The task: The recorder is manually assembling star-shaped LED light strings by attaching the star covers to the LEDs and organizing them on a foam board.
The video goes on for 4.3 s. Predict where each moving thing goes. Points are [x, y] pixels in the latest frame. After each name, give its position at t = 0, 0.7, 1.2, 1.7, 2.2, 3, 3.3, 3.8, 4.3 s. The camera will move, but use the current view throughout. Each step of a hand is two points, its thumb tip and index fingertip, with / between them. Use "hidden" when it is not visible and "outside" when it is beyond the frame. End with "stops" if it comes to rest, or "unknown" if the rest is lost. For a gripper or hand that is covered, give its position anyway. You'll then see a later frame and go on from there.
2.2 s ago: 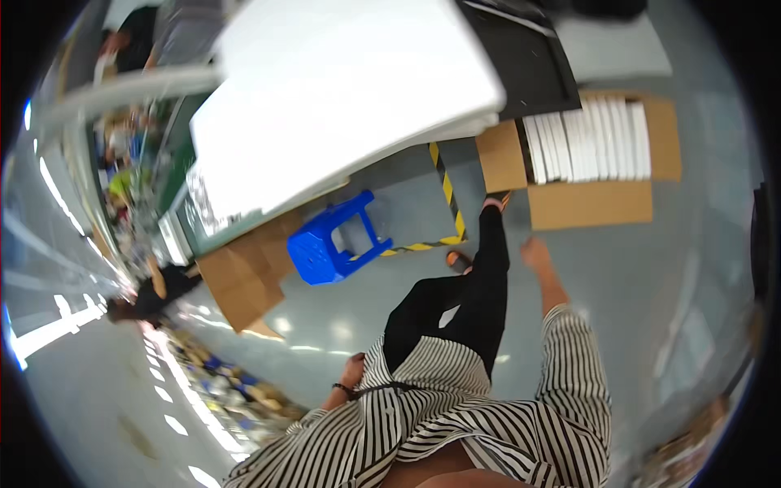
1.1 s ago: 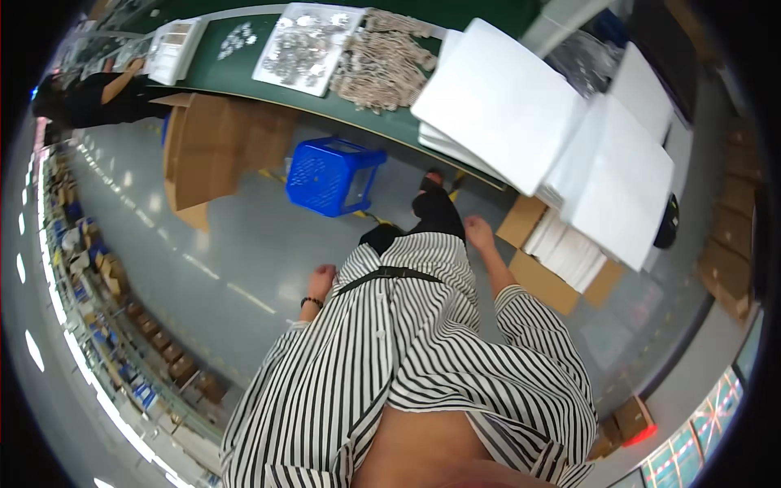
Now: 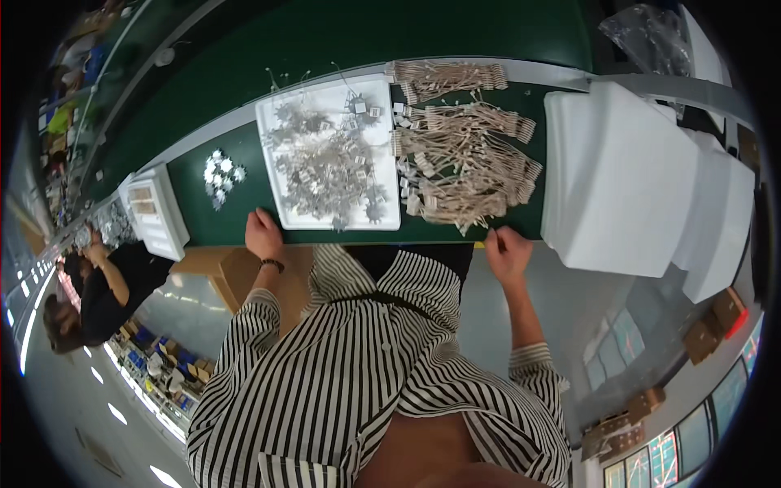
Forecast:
bundle of beige wires with white tags: [442, 210] [442, 210] [442, 210] [442, 210] [442, 210] [410, 183] [404, 183] [394, 182] [404, 182]
left hand: [261, 212]/[264, 225] [257, 213]/[264, 221] [252, 207]/[259, 210] [252, 207]/[258, 209] [250, 206]/[255, 209] [330, 224]/[320, 201] [395, 192]/[387, 160] [380, 191]/[380, 175] [408, 201]/[404, 192]
right hand: [489, 234]/[494, 245] [510, 223]/[514, 216] [501, 209]/[505, 200] [516, 196]/[528, 190] [453, 212]/[460, 198] [406, 195]/[403, 168] [409, 198]/[397, 179] [413, 211]/[405, 195] [404, 179]/[392, 159]

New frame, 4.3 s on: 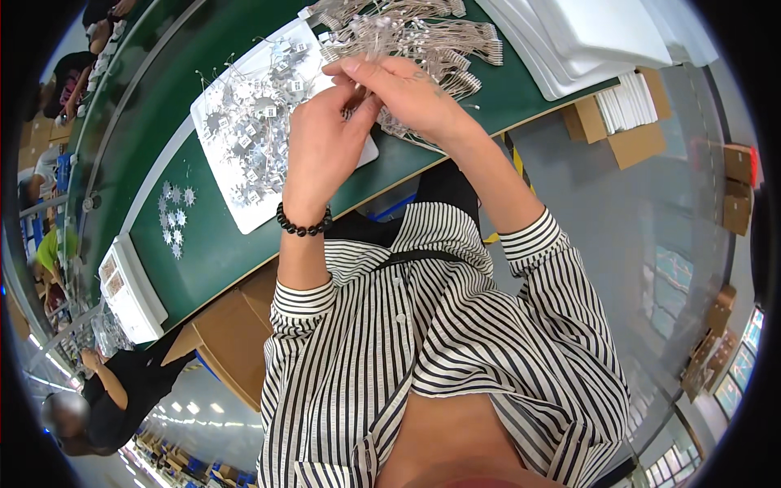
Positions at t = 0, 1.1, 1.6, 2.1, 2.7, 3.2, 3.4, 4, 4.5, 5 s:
bundle of beige wires with white tags: [360, 88] [263, 134] [280, 130] [290, 140] [242, 217] [364, 76] [331, 96] [418, 94] [412, 72] [379, 71]
pale rubber band: hidden hidden [307, 127] [325, 125] [534, 80] [520, 76] stops
left hand: [374, 103]/[366, 103] [281, 126]/[302, 116] [266, 119]/[292, 97] [269, 131]/[295, 108] [229, 213]/[237, 197] [376, 89]/[383, 90] [362, 89]/[373, 90] [411, 123]/[393, 106] [414, 92]/[387, 95] [398, 67]/[378, 83]
right hand: [353, 67]/[335, 71] [416, 13]/[387, 31] [320, 136]/[327, 132] [336, 128]/[335, 128] [530, 84]/[530, 85] [503, 108]/[503, 105] [471, 132]/[478, 118] [455, 98]/[449, 89] [479, 121]/[481, 106] [462, 89]/[470, 63]

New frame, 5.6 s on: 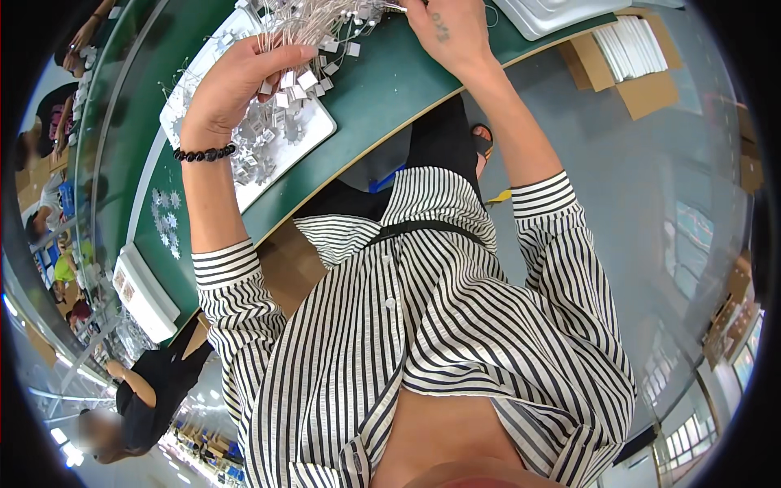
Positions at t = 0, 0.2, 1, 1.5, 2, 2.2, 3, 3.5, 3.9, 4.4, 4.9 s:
bundle of beige wires with white tags: [299, 51] [276, 62] [223, 77] [249, 82] [261, 94] [270, 94] [277, 65] [277, 70] [289, 69] [315, 80] [330, 49]
pale rubber band: hidden hidden hidden [276, 83] [273, 83] [285, 84] [413, 28] [470, 15] stops
pale rubber band: hidden hidden hidden hidden hidden hidden hidden [298, 78] [318, 86] [475, 35] [470, 5]
left hand: [307, 54]/[293, 70] [273, 40]/[275, 55] [216, 43]/[233, 38] [212, 57]/[228, 51] [223, 67]/[241, 56] [236, 64]/[254, 56] [230, 58]/[253, 48] [247, 54]/[269, 44] [254, 52]/[279, 44] [307, 57]/[327, 75] [316, 65]/[313, 68]
right hand: [413, 15]/[409, 2] [402, 19]/[399, 9] outside [303, 92]/[288, 80] [300, 84]/[284, 78] [315, 84]/[300, 80] [454, 37]/[455, 19] [329, 86]/[313, 76] [348, 86]/[331, 81] [484, 44]/[483, 44] [478, 48]/[480, 31]

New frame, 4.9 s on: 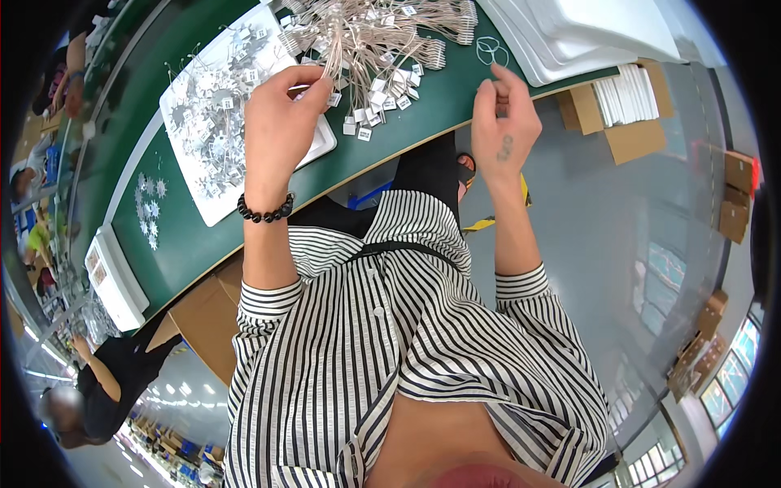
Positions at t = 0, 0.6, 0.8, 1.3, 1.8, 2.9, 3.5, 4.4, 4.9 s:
single LED wire with white tag: [330, 73] [294, 103] [281, 86] [329, 70] [320, 71] [224, 187] [315, 165] [253, 197] [238, 231]
silver star-shaped plate: hidden hidden hidden hidden hidden hidden [176, 177] [159, 208] [163, 224]
left hand: [328, 80]/[323, 81] [275, 84]/[285, 75] [264, 95]/[269, 84] [312, 97]/[311, 85] [282, 103]/[281, 92] [197, 193]/[180, 173] [185, 178]/[168, 171] [161, 222]/[154, 209] [171, 235]/[159, 232]
right hand: [484, 87]/[489, 71] [328, 126]/[320, 94] [329, 87]/[328, 57] [337, 90]/[328, 54] [354, 78]/[344, 52] [226, 196]/[217, 179] [324, 174]/[314, 165] [269, 217]/[251, 192] [261, 240]/[226, 231]

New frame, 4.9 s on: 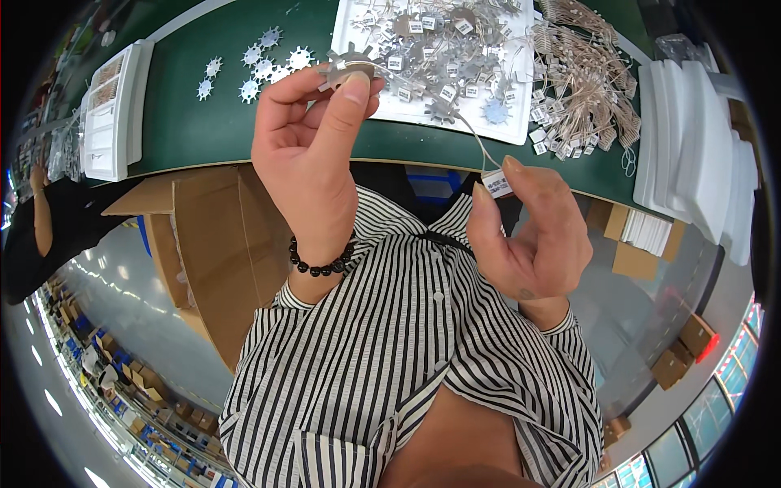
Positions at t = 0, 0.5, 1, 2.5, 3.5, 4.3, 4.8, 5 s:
single LED wire with white tag: [488, 165] [462, 172] [442, 174] hidden hidden hidden hidden hidden
single LED wire with white tag: hidden hidden hidden [550, 115] [554, 104] [524, 152] [524, 142] [521, 139]
silver star-shaped plate: hidden hidden hidden hidden [288, 68] [397, 69] [397, 83] [393, 83]
left hand: [357, 89]/[326, 70] [361, 87]/[327, 72] [372, 93]/[342, 71] [423, 41]/[406, 23] [308, 67]/[289, 50] [401, 89]/[373, 55] [406, 101]/[380, 70] [401, 100]/[377, 69]
right hand: [485, 187]/[508, 162] [470, 202]/[485, 176] [452, 207]/[460, 173] [557, 122]/[550, 116] [553, 104]/[544, 102] [516, 162]/[531, 150] [521, 155]/[534, 144] [517, 155]/[529, 143]

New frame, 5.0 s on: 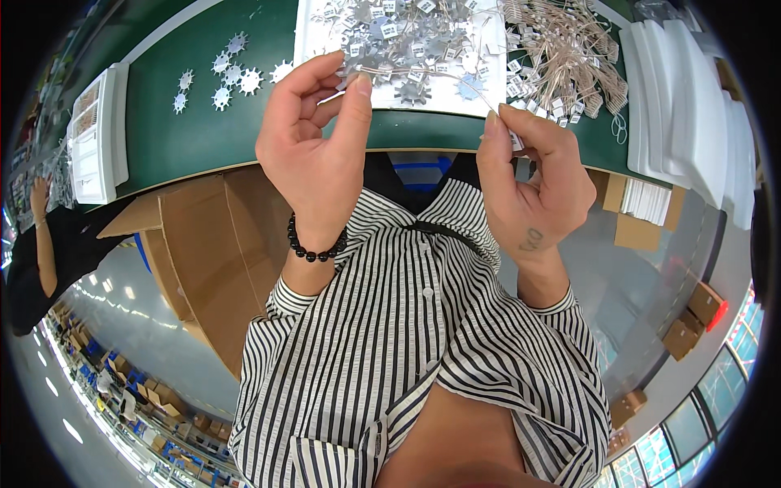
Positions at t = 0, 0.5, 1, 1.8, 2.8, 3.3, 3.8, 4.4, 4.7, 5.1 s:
single LED wire with white tag: [494, 111] [419, 113] [408, 116] [354, 25] hidden hidden hidden hidden hidden hidden
silver star-shaped plate: [354, 71] [392, 86] [399, 113] [377, 12] hidden hidden hidden hidden hidden hidden
single LED wire with white tag: hidden hidden hidden [591, 110] [557, 59] [624, 80] hidden hidden hidden hidden
silver star-shaped plate: hidden hidden hidden hidden [235, 78] [253, 78] [398, 104] hidden hidden hidden
left hand: [364, 87]/[336, 59] [389, 107]/[366, 73] [398, 137]/[385, 99] [386, 23]/[370, 5] [256, 95]/[235, 83] [262, 86]/[256, 72] [421, 121]/[431, 87] [557, 131]/[575, 125] [557, 156]/[574, 155] [547, 108]/[553, 87]
right hand: [493, 129]/[503, 114] [430, 137]/[426, 100] [426, 129]/[419, 85] [583, 123]/[576, 108] [551, 69]/[559, 51] [627, 82]/[631, 64] [646, 43]/[639, 29] [624, 82]/[617, 69] [616, 121]/[619, 108] [597, 121]/[605, 106]

